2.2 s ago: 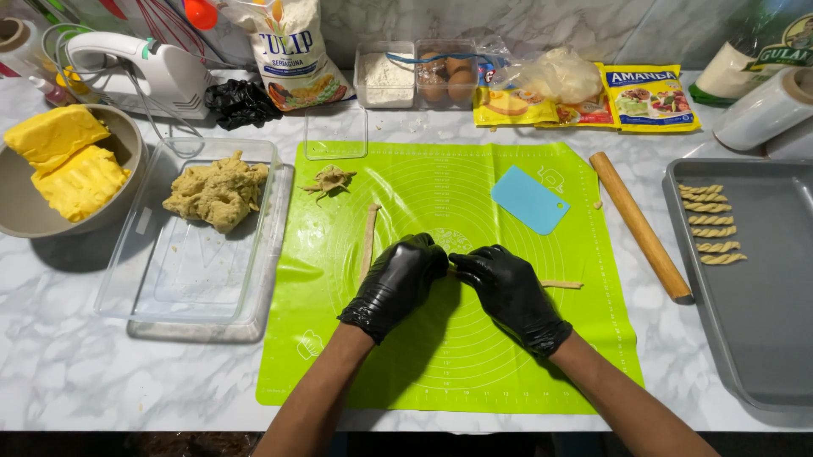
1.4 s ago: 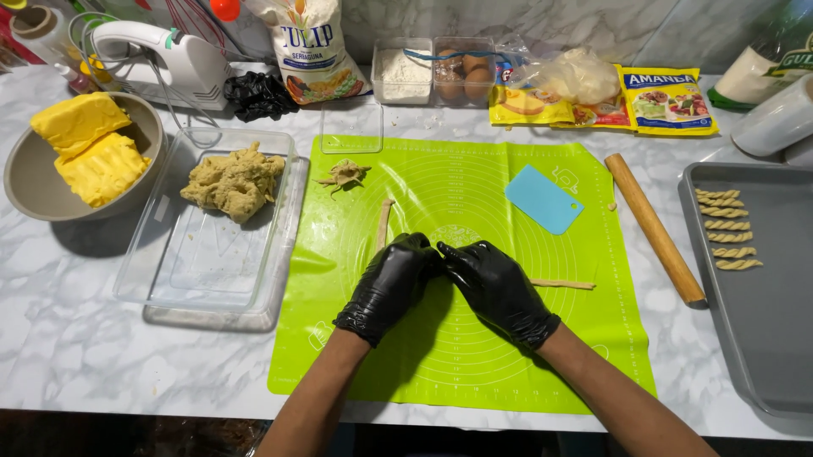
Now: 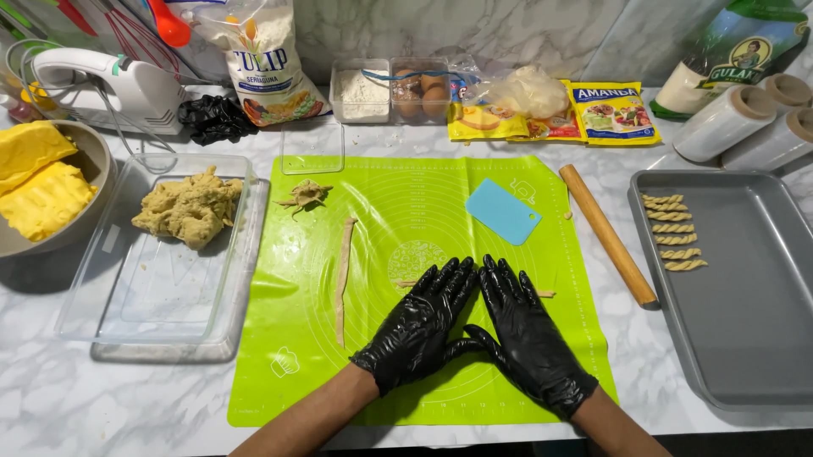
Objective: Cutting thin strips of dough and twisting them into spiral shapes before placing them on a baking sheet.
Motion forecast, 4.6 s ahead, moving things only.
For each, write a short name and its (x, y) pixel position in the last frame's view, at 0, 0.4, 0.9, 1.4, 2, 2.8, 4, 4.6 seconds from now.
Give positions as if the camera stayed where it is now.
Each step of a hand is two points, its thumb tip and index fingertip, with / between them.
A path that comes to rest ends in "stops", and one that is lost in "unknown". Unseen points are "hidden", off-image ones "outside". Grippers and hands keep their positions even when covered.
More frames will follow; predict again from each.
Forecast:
thin dough strip: (478, 288) (470, 271) (465, 252) (463, 249) (454, 273) (433, 293) (423, 333) (432, 343)
left hand: (484, 340)/(478, 273) (445, 351)/(435, 272) (445, 289)/(427, 217) (431, 306)/(423, 237) (417, 306)/(403, 238) (409, 305)/(403, 248) (391, 293)/(406, 267) (391, 277)/(404, 267)
right hand: (465, 330)/(479, 273) (485, 345)/(506, 283) (492, 296)/(506, 239) (480, 289)/(509, 238) (475, 339)/(515, 282) (415, 379)/(465, 323) (408, 430)/(450, 366) (501, 420)/(479, 396)

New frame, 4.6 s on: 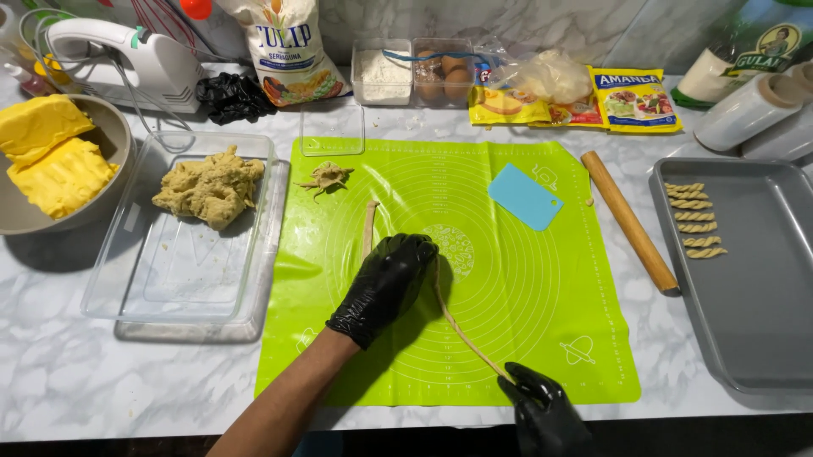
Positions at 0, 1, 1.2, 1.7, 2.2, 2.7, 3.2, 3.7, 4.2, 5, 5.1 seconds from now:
thin dough strip: (455, 328) (454, 282) (476, 283) (480, 281) (478, 269) (465, 236) (473, 264) (467, 251) stops
left hand: (417, 261)/(431, 250) (446, 280)/(445, 257) (449, 273)/(449, 259) (451, 269)/(456, 256) (447, 256)/(448, 244) (438, 247)/(440, 240) (443, 262)/(446, 249) (441, 250)/(443, 242) (431, 257)/(436, 246) stops
right hand: (520, 404)/(499, 380) (454, 269)/(445, 264) (481, 282)/(479, 269) (514, 285)/(505, 274) (498, 284)/(498, 237) (477, 206)/(473, 177) (502, 268)/(503, 252) (484, 276)/(485, 224) (482, 258)/(476, 210) (493, 267)/(482, 226) (492, 252)/(483, 214)

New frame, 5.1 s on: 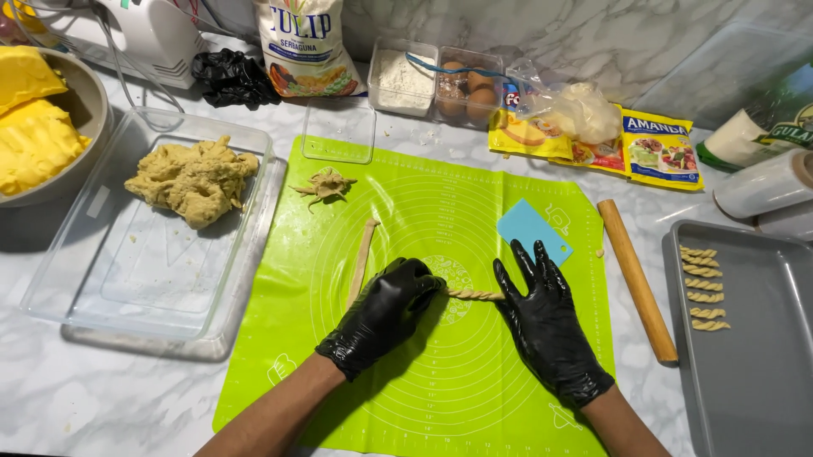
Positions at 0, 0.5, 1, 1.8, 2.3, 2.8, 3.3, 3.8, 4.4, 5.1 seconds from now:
thin dough strip: (475, 294) (472, 289) (477, 275) (473, 273) hidden hidden hidden hidden (463, 272) (444, 273)
blue plastic dough scraper: (533, 234) (533, 234) (533, 234) (533, 234) (532, 236) (529, 243) (530, 267) (538, 254) (557, 280) (476, 284)
left hand: (432, 292)/(440, 283) (420, 309)/(442, 286) (420, 304)/(445, 271) (415, 295)/(433, 268) (500, 293)/(500, 278) (484, 285)/(504, 254) (499, 286)/(496, 270) (490, 290)/(493, 266) (416, 283)/(424, 265) (421, 281)/(433, 264)
right hand: (498, 302)/(494, 260) (500, 288)/(500, 281) (509, 275)/(509, 271) (511, 276)/(516, 275) (525, 248)/(556, 218) (516, 251)/(555, 211) (506, 269)/(530, 258) (503, 261)/(535, 244) (546, 284)/(581, 256) (462, 285)/(486, 261)

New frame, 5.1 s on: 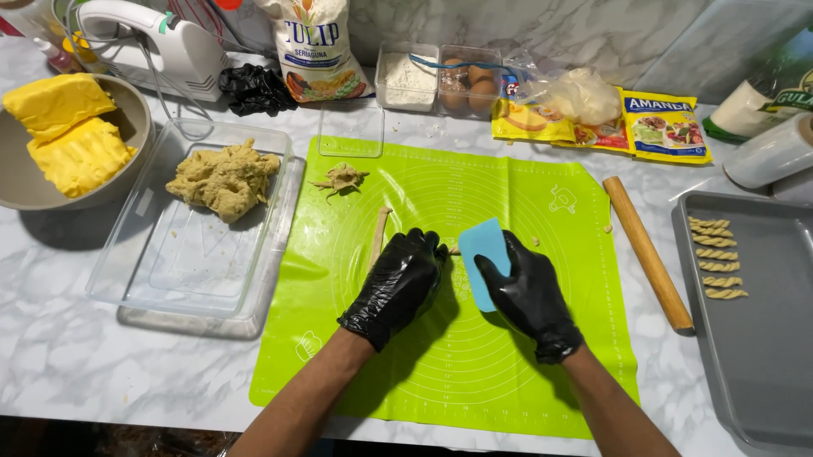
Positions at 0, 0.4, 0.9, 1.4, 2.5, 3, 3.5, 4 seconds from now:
thin dough strip: (455, 251) (464, 251) (476, 250) (481, 249) (764, 306) (762, 306) (764, 306) (754, 307)
blue plastic dough scraper: (486, 261) (452, 246) (532, 204) stops
left hand: (433, 260)/(444, 244) (437, 261)/(446, 239) (433, 267)/(444, 241) (449, 256)/(446, 249) (720, 299)/(711, 280) (738, 293)/(722, 275) (764, 303)/(736, 282) (723, 304)/(716, 277)
right hand: (470, 257)/(493, 236) (445, 249)/(460, 230) (529, 203)/(551, 162) (505, 251)/(508, 246) (777, 311)/(783, 305) (764, 315)/(766, 303) (756, 325)/(752, 310) (776, 320)/(774, 310)

